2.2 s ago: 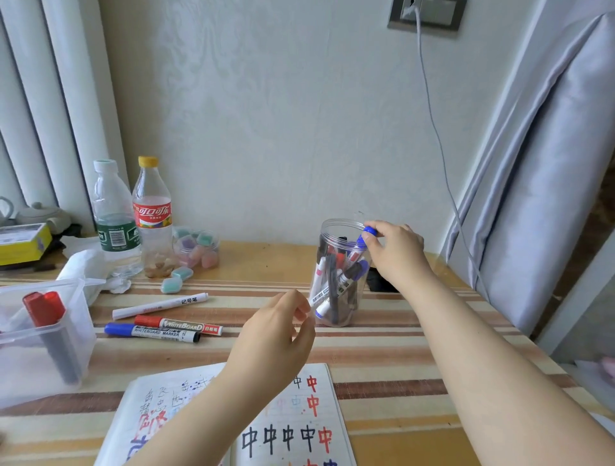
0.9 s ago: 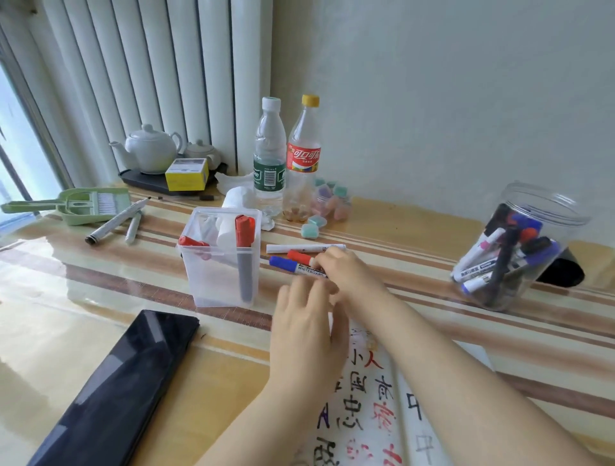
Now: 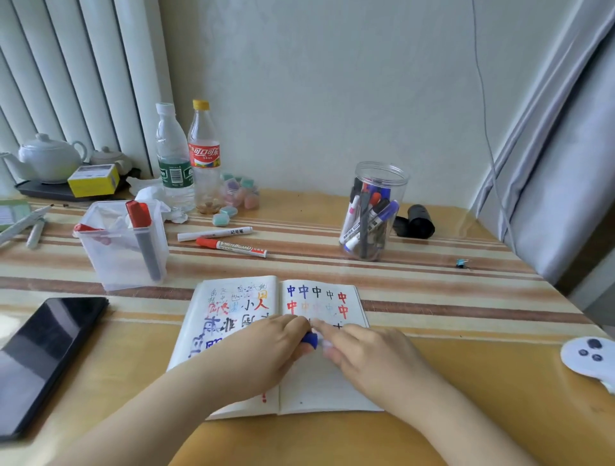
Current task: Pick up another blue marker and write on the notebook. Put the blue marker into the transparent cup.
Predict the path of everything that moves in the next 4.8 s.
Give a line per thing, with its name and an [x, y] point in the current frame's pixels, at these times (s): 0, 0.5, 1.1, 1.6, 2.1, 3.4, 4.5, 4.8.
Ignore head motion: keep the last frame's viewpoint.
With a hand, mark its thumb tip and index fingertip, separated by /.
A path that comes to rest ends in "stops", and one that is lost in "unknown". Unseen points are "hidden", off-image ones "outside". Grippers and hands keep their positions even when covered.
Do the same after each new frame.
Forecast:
blue whiteboard marker: [325, 342] [378, 326] [350, 358] [346, 369] [350, 367] [374, 357] [355, 350] [352, 349]
blue marker cap: [309, 339] [287, 365] [281, 415] [281, 424] [281, 425] [272, 376] [303, 372] [303, 373]
left hand: [307, 347]/[308, 332] [302, 370]/[284, 368] [278, 420]/[283, 410] [273, 434]/[276, 433] [276, 434]/[296, 429] [280, 382]/[271, 394] [315, 381]/[309, 374] [317, 386]/[310, 370]
right hand: [323, 340]/[315, 324] [365, 306]/[343, 295] [301, 341]/[317, 364] [302, 358]/[325, 374] [308, 358]/[330, 371] [330, 337]/[351, 363] [319, 345]/[264, 350] [315, 344]/[266, 351]

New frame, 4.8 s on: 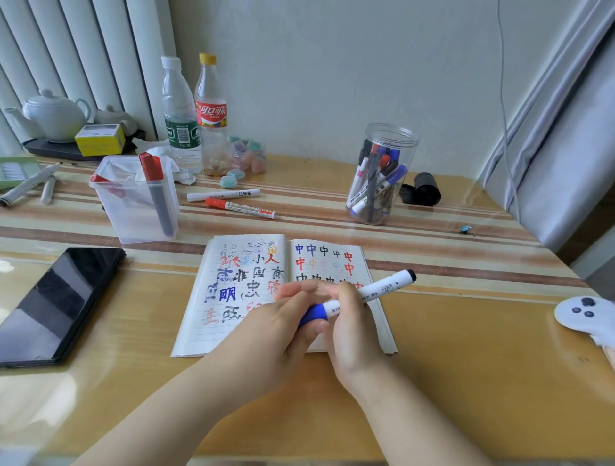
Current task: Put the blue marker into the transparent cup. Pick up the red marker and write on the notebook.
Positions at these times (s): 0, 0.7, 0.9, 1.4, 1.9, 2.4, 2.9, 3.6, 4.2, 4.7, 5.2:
blue whiteboard marker: [359, 296] [328, 264] [383, 212] [429, 93] [386, 176] stops
blue marker cap: [313, 314] [317, 265] [396, 199] [459, 75] [395, 162] stops
red whiteboard marker: [240, 208] [240, 208] [240, 208] [240, 208] [240, 208] [240, 208] [235, 206] [312, 271] [374, 309] [383, 298] [399, 312]
red marker cap: [215, 203] [215, 203] [215, 203] [215, 203] [215, 203] [215, 203] [214, 201] [307, 270] [304, 307] [315, 344] [314, 363]
left hand: [328, 322]/[319, 313] [337, 255]/[319, 267] [364, 231]/[348, 229] [374, 189]/[374, 188] [362, 205]/[365, 202] [273, 210]/[278, 202] [239, 229]/[243, 216] [313, 270]/[297, 276] [317, 315]/[305, 311] [326, 350]/[313, 344] [330, 367]/[311, 361]
right hand: [325, 288]/[279, 294] [332, 271]/[322, 252] [380, 210]/[382, 205] [444, 89]/[457, 68] [412, 127]/[404, 134] [272, 196]/[266, 189] [232, 203]/[233, 201] [308, 282]/[319, 288] [350, 283]/[344, 254] [363, 271]/[345, 284] [348, 288]/[347, 306]

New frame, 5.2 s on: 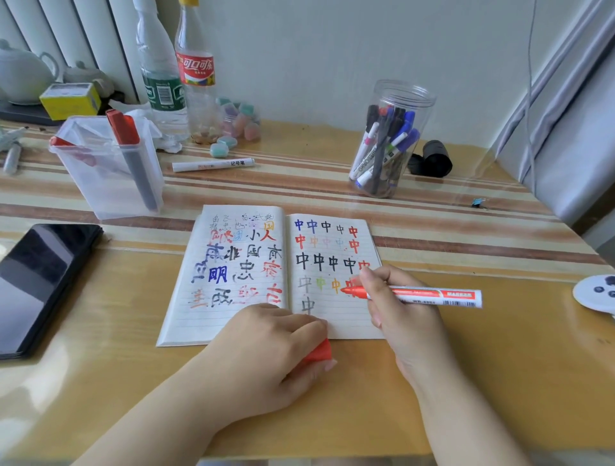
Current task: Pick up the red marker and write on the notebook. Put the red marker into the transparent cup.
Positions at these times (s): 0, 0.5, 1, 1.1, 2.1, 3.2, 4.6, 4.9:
red whiteboard marker: [413, 295] [379, 294] [384, 295] [378, 297] [380, 296] [403, 294] [455, 54] [415, 102]
red marker cap: [318, 352] [316, 346] [315, 346] [315, 345] [308, 341] [332, 312] [489, 13] [427, 82]
left hand: [336, 357]/[314, 348] [333, 357]/[320, 342] [333, 357]/[327, 337] [333, 357]/[327, 337] [330, 348]/[308, 342] [349, 322]/[341, 318] [391, 136]/[390, 128] [362, 162]/[364, 157]
right hand: [355, 268]/[354, 288] [334, 281]/[359, 300] [339, 280]/[365, 303] [336, 282]/[361, 303] [340, 286]/[365, 304] [358, 285]/[315, 280] [469, 34]/[483, 10] [432, 71]/[425, 69]

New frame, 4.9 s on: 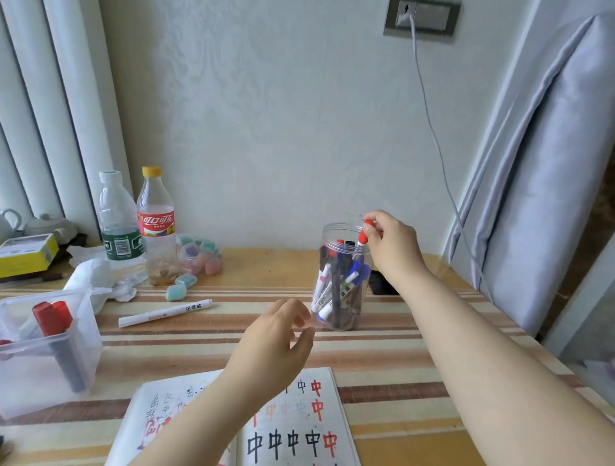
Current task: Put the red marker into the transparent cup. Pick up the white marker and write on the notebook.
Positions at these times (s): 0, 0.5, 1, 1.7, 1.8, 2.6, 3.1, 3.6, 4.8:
slim all-white marker: [165, 312] [165, 312] [161, 313] [212, 351] [245, 376] [291, 462] [323, 412] [297, 412] [389, 416]
white marker cap: [130, 320] [130, 320] [128, 320] hidden hidden outside hidden hidden outside
left hand: [312, 323]/[313, 318] [269, 341]/[269, 337] [171, 364]/[174, 358] [193, 367]/[184, 333] [226, 380]/[225, 364] outside [287, 447]/outside [265, 429]/outside outside
right hand: [368, 223]/[362, 220] [360, 231]/[355, 223] [181, 317]/[173, 304] [227, 349]/[215, 339] [258, 391]/[247, 373] outside/[332, 457] [279, 410]/[275, 465] [307, 408]/[320, 452] [348, 435]/[340, 423]

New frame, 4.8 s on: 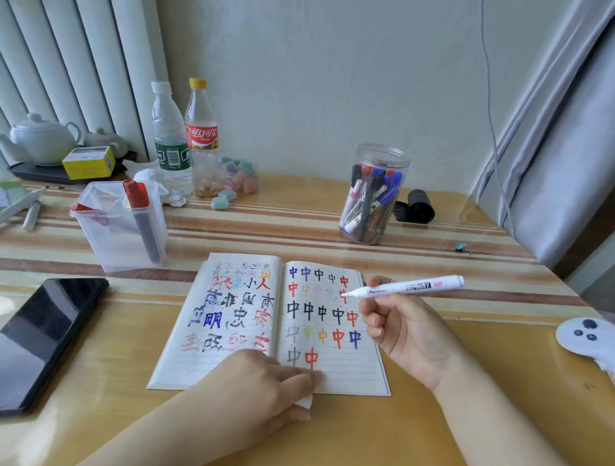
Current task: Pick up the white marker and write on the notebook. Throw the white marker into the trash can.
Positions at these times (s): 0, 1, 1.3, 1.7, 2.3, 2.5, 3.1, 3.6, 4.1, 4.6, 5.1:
slim all-white marker: [406, 286] [381, 349] [390, 348] [383, 351] [398, 341] [376, 345] [315, 362] [307, 356] outside hidden hidden
white marker cap: [304, 401] [288, 373] [287, 372] [286, 371] [292, 352] [292, 353] [246, 377] [233, 363] hidden hidden hidden
left hand: [310, 418]/[316, 390] [306, 379]/[300, 370] [305, 378]/[299, 371] [305, 376]/[300, 372] [312, 363]/[312, 349] [315, 362]/[315, 351] [262, 385]/[271, 369] [270, 372]/[265, 359] outside unknown
right hand: [371, 296]/[366, 285] [333, 338]/[355, 356] [342, 339]/[365, 358] [339, 346]/[360, 364] [358, 330]/[371, 347] [337, 336]/[353, 354] [276, 346]/[221, 364] [336, 326]/[267, 314] outside outside outside

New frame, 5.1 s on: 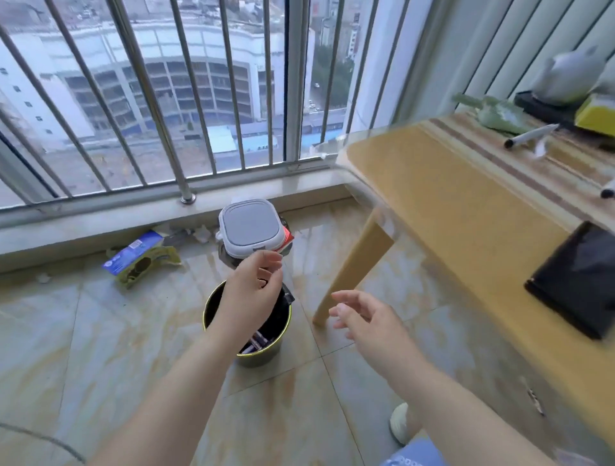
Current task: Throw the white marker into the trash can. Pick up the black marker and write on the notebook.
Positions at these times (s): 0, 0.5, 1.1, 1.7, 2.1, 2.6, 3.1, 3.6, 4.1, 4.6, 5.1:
black-tipped white marker: [608, 188] [608, 188] [608, 188] [608, 188] [608, 188] outside outside outside hidden outside outside
left hand: [279, 268]/[284, 259] outside outside outside outside outside/[612, 182] outside/[611, 187] outside outside outside outside
right hand: [338, 304]/[329, 298] outside outside outside outside outside outside outside outside outside outside

